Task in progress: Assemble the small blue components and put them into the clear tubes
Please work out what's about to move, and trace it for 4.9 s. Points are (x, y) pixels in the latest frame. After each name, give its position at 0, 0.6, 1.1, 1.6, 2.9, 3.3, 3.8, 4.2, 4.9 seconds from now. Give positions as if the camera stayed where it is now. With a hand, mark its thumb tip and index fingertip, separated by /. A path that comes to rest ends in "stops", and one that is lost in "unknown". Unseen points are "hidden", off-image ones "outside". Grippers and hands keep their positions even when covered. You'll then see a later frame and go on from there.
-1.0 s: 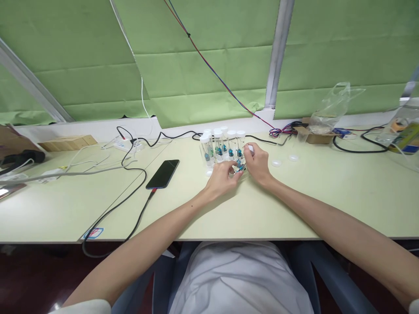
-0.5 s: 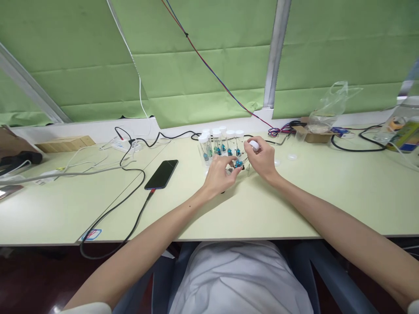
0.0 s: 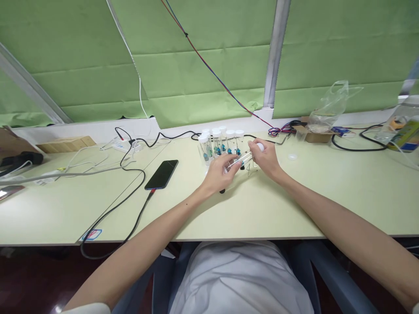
clear tube with white cap: (245, 159) (241, 162) (241, 162) (247, 158) (239, 150) (214, 139) (220, 144) (229, 149) (232, 120)
blue component with metal leads: (234, 164) (231, 166) (232, 166) (234, 166) (237, 159) (218, 146) (223, 149) (229, 153) (232, 128)
left hand: (241, 162)/(241, 160) (240, 162)/(241, 162) (241, 162)/(242, 163) (241, 162)/(244, 162) (244, 163)/(238, 158) (225, 147)/(218, 145) (229, 152)/(221, 147) (233, 157)/(228, 153) (232, 169)/(229, 171)

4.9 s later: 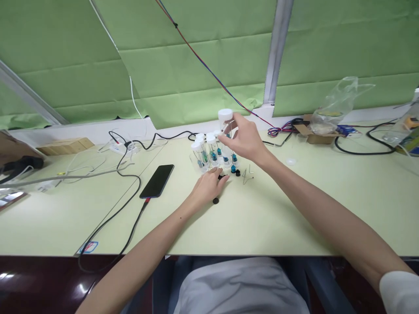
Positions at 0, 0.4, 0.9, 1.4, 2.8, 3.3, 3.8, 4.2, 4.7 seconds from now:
clear tube with white cap: (226, 127) (213, 153) (218, 156) (217, 157) (214, 160) stops
blue component with metal leads: (227, 136) (213, 158) (219, 161) (218, 163) stops
left hand: (227, 176)/(225, 176) (228, 175)/(224, 178) (226, 178)/(224, 179) (225, 175)/(225, 177) (172, 172)/(166, 166) (156, 172)/(155, 164) (167, 165)/(168, 158) (163, 132)/(171, 137) (195, 161)/(184, 150)
right hand: (220, 136)/(222, 123) (217, 151)/(212, 137) (216, 153)/(213, 142) (215, 156)/(212, 145) (216, 145)/(213, 146) (217, 145)/(213, 147) (215, 147)/(211, 149) (214, 149)/(208, 145) (214, 161)/(208, 162)

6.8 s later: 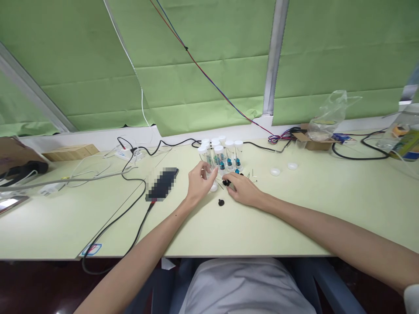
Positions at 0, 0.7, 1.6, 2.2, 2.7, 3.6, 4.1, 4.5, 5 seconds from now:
left hand: (218, 168)/(211, 172) (213, 166)/(204, 165) (223, 178)/(219, 188) (223, 177)/(219, 187) (224, 177)/(220, 188) (223, 176)/(218, 186) (208, 165)/(200, 160) (213, 166)/(201, 159) (213, 167)/(207, 167)
right hand: (230, 187)/(222, 180) (229, 187)/(222, 181) (228, 187)/(223, 185) (227, 187)/(223, 184) (239, 172)/(235, 168) (244, 172)/(234, 170) stops

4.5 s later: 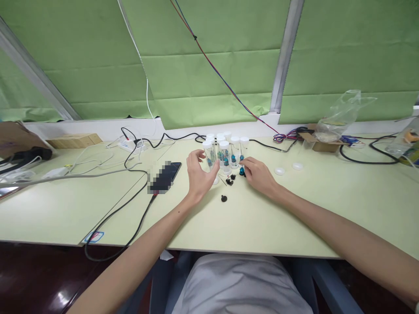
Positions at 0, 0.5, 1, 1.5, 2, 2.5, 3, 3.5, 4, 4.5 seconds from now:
clear tube with white cap: (215, 176) (215, 176) (215, 176) (214, 173) (206, 165) (199, 162) (196, 161) (207, 166) (217, 174) (220, 174)
blue component with metal leads: (242, 171) (242, 171) (242, 171) (242, 171) (242, 171) (242, 171) (242, 171) (242, 171) (237, 167) (229, 172)
left hand: (217, 161)/(205, 154) (217, 163)/(211, 162) (218, 163)/(213, 164) (221, 164)/(215, 167) (214, 159)/(209, 163) (206, 161)/(201, 159) (201, 161)/(200, 161) (209, 168)/(210, 167) (219, 178)/(219, 180) (222, 179)/(218, 181)

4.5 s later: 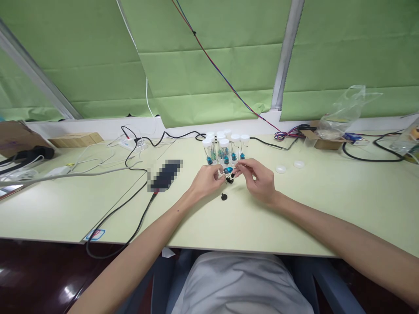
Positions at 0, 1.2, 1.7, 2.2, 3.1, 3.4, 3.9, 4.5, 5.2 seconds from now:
blue component with metal leads: (229, 170) (225, 172) (219, 175) stops
right hand: (243, 168)/(237, 166) (241, 162)/(241, 164) (234, 169)/(231, 169) stops

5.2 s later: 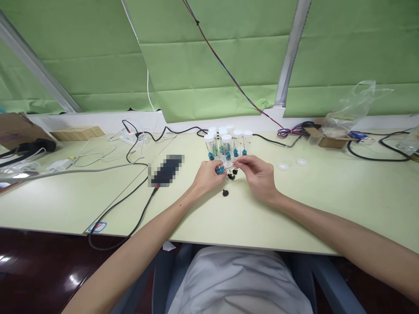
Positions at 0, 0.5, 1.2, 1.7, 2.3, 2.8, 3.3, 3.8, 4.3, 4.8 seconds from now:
clear tube with white cap: (225, 167) (223, 167) (223, 167) (222, 168) (223, 170) (222, 173) (214, 162) (212, 171) stops
blue component with metal leads: (220, 170) (219, 171) (217, 169) (216, 171) hidden hidden (213, 162) (212, 172) stops
left hand: (224, 172)/(221, 176) (223, 171)/(222, 175) (222, 170)/(220, 174) (220, 172)/(217, 175) (221, 172)/(219, 176) (220, 172)/(221, 174) (224, 160)/(220, 164) stops
right hand: (239, 164)/(237, 163) (235, 164)/(234, 163) (234, 161)/(234, 160) (232, 165)/(226, 164) (230, 169)/(227, 168) (229, 173)/(228, 170) (233, 165)/(235, 169) (236, 170)/(230, 169) (237, 168)/(230, 169) (238, 169)/(233, 170)

